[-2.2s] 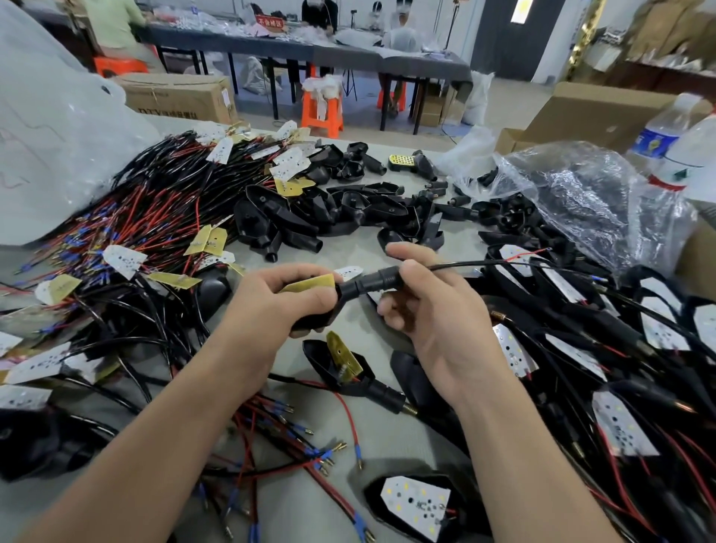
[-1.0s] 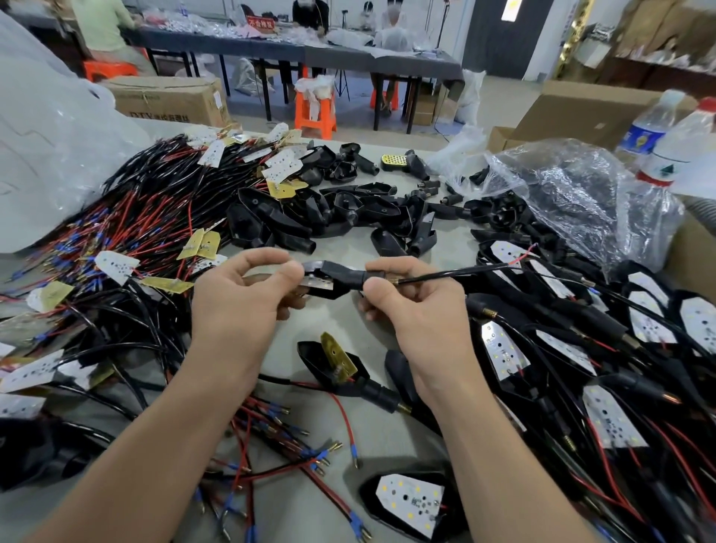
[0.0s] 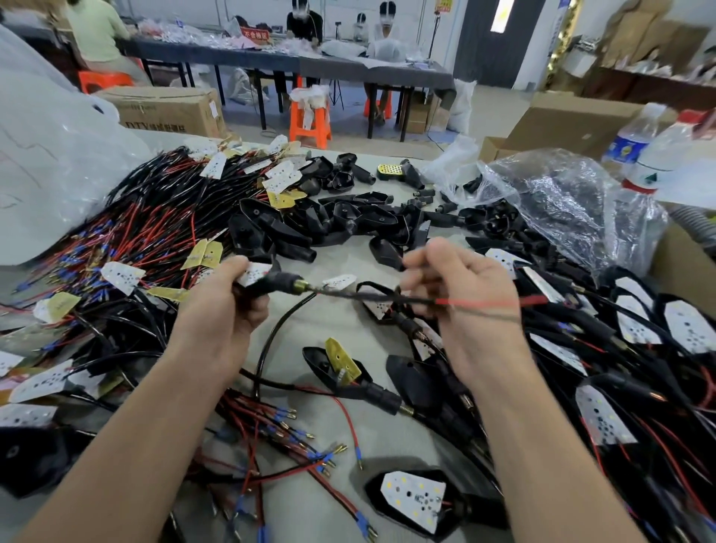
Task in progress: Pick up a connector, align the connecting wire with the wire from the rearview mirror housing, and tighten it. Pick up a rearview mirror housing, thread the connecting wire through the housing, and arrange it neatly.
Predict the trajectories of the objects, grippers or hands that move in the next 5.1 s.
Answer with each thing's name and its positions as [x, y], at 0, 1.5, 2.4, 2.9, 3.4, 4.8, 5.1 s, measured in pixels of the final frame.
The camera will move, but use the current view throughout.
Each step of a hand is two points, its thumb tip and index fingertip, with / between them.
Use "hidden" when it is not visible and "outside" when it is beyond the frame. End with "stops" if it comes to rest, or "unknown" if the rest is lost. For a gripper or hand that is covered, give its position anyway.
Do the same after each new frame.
black housing assembly with LED board, connector and cable: [263, 279] [418, 298] stops
black connecting cable with LED board: [272, 334] [314, 295] [372, 255] [391, 260] [407, 262] [341, 349] [337, 356]
black mirror housing shell: hidden hidden hidden [284, 225] [299, 216] [262, 285] [278, 280]
left hand: [245, 260]/[250, 273] [317, 321]/[340, 285] [258, 334]/[279, 337] [276, 242]/[292, 210] [317, 217]/[306, 228] [262, 264]/[279, 273] [275, 262]/[284, 268]
right hand: [419, 248]/[399, 268] [395, 379]/[377, 348] [368, 237]/[352, 252] [386, 277]/[368, 294] [387, 283]/[381, 296] [393, 416]/[406, 446] [366, 409]/[370, 415]

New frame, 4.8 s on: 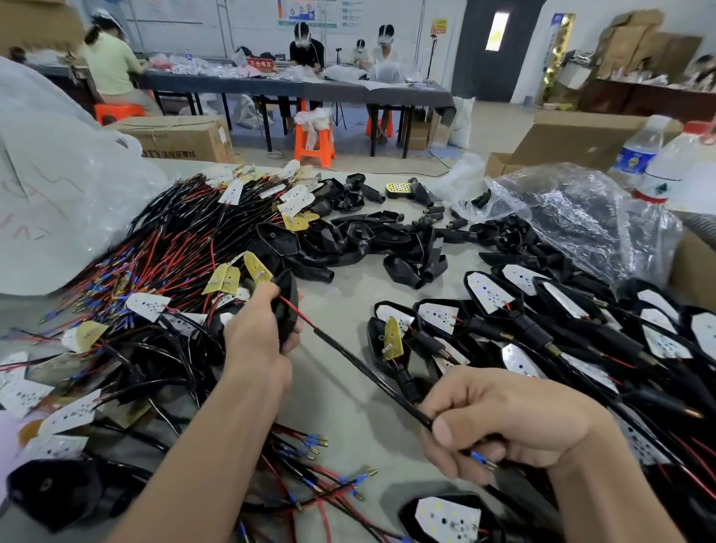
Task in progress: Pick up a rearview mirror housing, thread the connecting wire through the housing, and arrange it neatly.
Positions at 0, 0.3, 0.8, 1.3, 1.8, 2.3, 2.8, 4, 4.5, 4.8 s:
black connecting cable with LED board: [367, 372] [364, 378] [446, 283] [440, 299] [436, 309] [421, 316] [441, 307] [321, 304] [354, 325] [330, 318]
black mirror housing shell: [283, 308] [298, 303] [345, 313] [355, 327] [359, 329] [363, 344] [386, 319] [444, 250] [415, 309] [425, 303]
left hand: [282, 287]/[298, 295] [295, 285]/[304, 290] [327, 301]/[352, 304] [336, 312]/[339, 338] [339, 315]/[367, 319] [371, 313]/[383, 325] [355, 320]/[375, 317] [275, 321]/[286, 296] [375, 320]/[378, 289] [353, 305]/[360, 323]
right hand: [428, 440]/[442, 471] [399, 434]/[403, 440] [410, 327]/[411, 318] [402, 317]/[401, 311] [395, 329]/[396, 315] [381, 342]/[378, 328] [410, 317]/[412, 302] [461, 245]/[457, 239] [423, 300]/[419, 300] [439, 294]/[435, 297]

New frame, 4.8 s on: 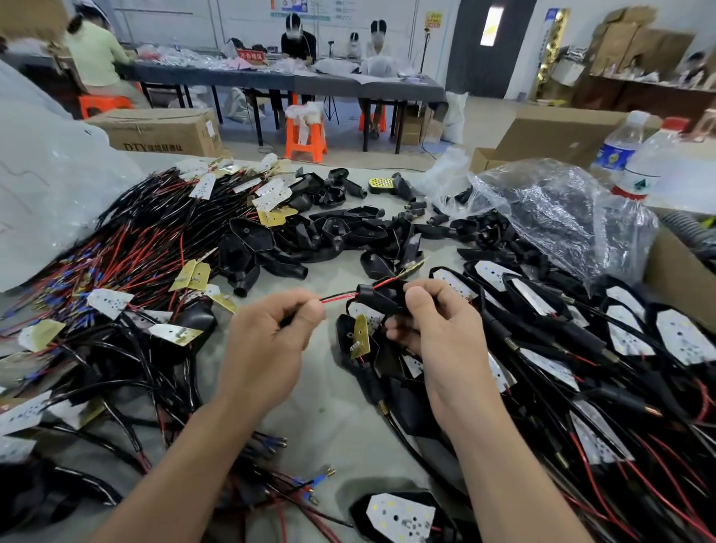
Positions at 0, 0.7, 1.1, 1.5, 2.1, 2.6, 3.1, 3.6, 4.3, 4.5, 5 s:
black connecting cable with LED board: [293, 316] [285, 322] [250, 327] [245, 332] [238, 333] [248, 317] [290, 315] [271, 310] [236, 291] [224, 292] [251, 274]
black mirror housing shell: [392, 300] [392, 324] [383, 330] [381, 340] [376, 340] [383, 341] [357, 397] [350, 409] [367, 387] [365, 390] [362, 438]
left hand: [317, 303]/[325, 321] [339, 353]/[355, 291] [374, 372]/[385, 311] [355, 363]/[371, 311] [343, 353]/[361, 309] [349, 351]/[366, 330] [277, 289]/[290, 305] [275, 271]/[314, 291] [276, 278]/[284, 290] [273, 282]/[287, 287] [310, 303]/[306, 288]
right hand: [407, 291]/[401, 294] [379, 314]/[396, 253] [375, 326]/[369, 278] [373, 354]/[349, 317] [366, 330]/[356, 313] [377, 342]/[361, 297] [349, 372]/[343, 360] [340, 385]/[329, 379] [356, 366]/[345, 345] [356, 372]/[337, 348] [320, 400]/[310, 374]

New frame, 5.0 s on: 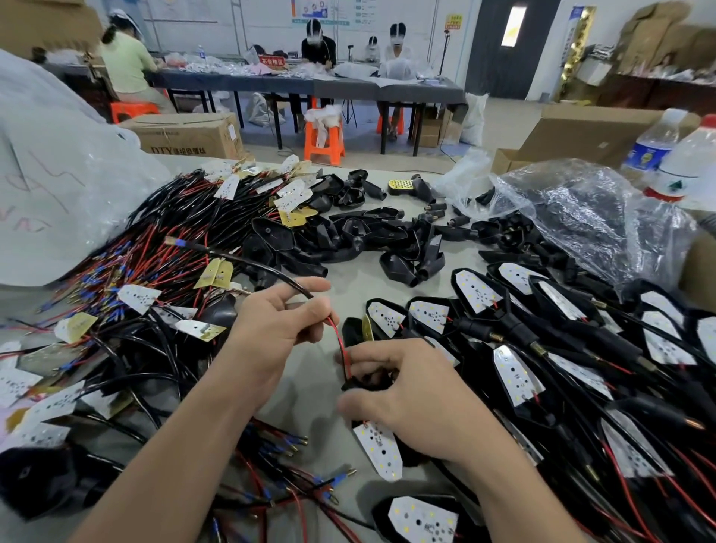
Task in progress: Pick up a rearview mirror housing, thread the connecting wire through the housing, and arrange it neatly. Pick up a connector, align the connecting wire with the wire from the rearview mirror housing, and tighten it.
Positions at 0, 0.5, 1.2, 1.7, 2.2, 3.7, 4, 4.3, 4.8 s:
black connecting cable with LED board: [274, 272] [280, 286] [277, 287] [285, 290] [326, 285] [372, 271] [377, 349] [390, 370] [396, 374]
black mirror housing shell: [383, 439] [385, 446] [383, 430] [376, 441] [385, 449] [369, 422] [379, 464] [387, 482] [388, 490]
left hand: [331, 302]/[328, 287] [353, 334]/[356, 328] [318, 297]/[324, 300] [343, 314]/[354, 312] [355, 311]/[368, 323] [374, 318]/[393, 323] [351, 312]/[363, 333] [322, 301]/[328, 293] [350, 319]/[358, 308]
right hand: [341, 399]/[331, 372] [350, 363]/[363, 386] [345, 367]/[355, 383] [356, 371]/[373, 388] [359, 383]/[374, 394] [377, 203]/[371, 198] [361, 282]/[350, 292] [333, 305]/[333, 326] [516, 245]/[513, 245]

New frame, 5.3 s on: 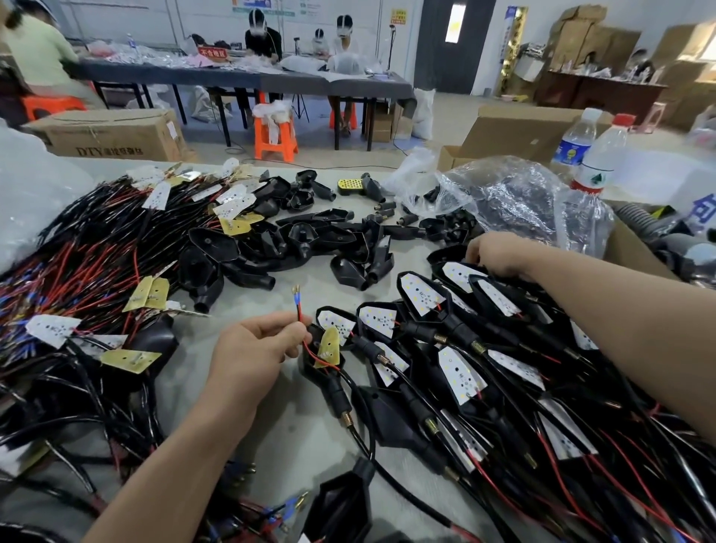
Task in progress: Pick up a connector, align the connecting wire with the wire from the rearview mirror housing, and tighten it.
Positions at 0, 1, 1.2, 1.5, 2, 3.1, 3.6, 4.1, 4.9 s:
black connecting cable with LED board: [356, 392] [344, 402] [343, 401] [351, 405] [350, 411] [353, 402] [358, 406] [353, 400] [346, 403]
black mirror housing shell: [339, 509] [330, 524] stops
black connector stem with threaded tip: hidden [349, 337] [348, 347] [338, 320] [321, 331] [358, 302] [354, 309] [349, 309] [341, 316]
left hand: [300, 327]/[310, 318] [311, 330]/[309, 327] [310, 325]/[307, 319] [314, 330]/[313, 317] [299, 316]/[308, 320] [313, 330]/[320, 327] [312, 335]/[319, 333] [315, 345]/[314, 333] [327, 344]/[317, 332]
right hand: [499, 261]/[475, 268] [333, 308]/[321, 305] [349, 364]/[335, 313] [337, 307]/[338, 315] [315, 338]/[311, 316] [355, 306]/[351, 289] [353, 315]/[349, 299] [346, 313]/[345, 298] [338, 323]/[333, 304]

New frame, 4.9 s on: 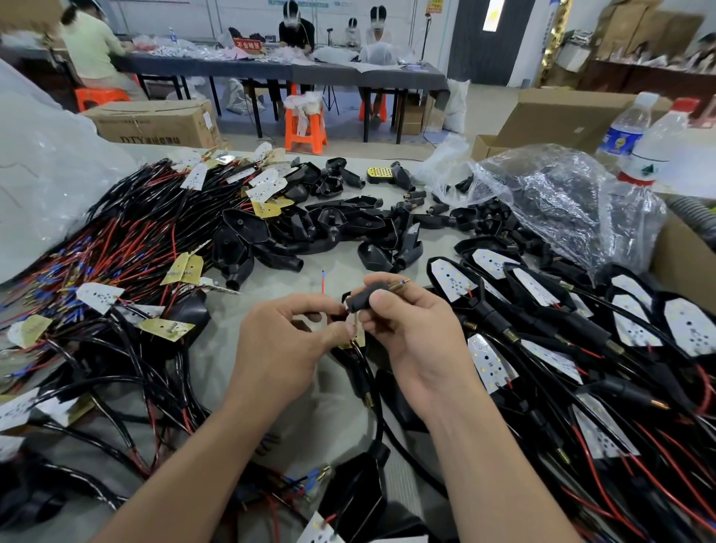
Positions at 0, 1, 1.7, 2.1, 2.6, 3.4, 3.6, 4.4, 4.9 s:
black connecting cable with LED board: [371, 383] [364, 383] [371, 382] [376, 388] [377, 392] [375, 385] [388, 385] [380, 389] [376, 388]
black connector stem with threaded tip: [369, 297] [369, 308] [378, 307] [378, 309] [374, 316] [378, 305] [372, 307] [372, 312] [365, 313]
left hand: [354, 324]/[345, 311] [308, 288]/[320, 292] [322, 334]/[319, 346] [329, 352]/[321, 367] [332, 345]/[320, 361] [347, 334]/[337, 333] [348, 345]/[338, 343] [338, 336]/[336, 341] [353, 332]/[345, 322]
right hand: [366, 303]/[363, 284] [389, 279]/[348, 297] [398, 281]/[362, 299] [395, 282]/[362, 300] [388, 289]/[366, 307] [397, 277]/[371, 294] [384, 279]/[364, 292] [385, 280]/[366, 304] [375, 285]/[361, 303]

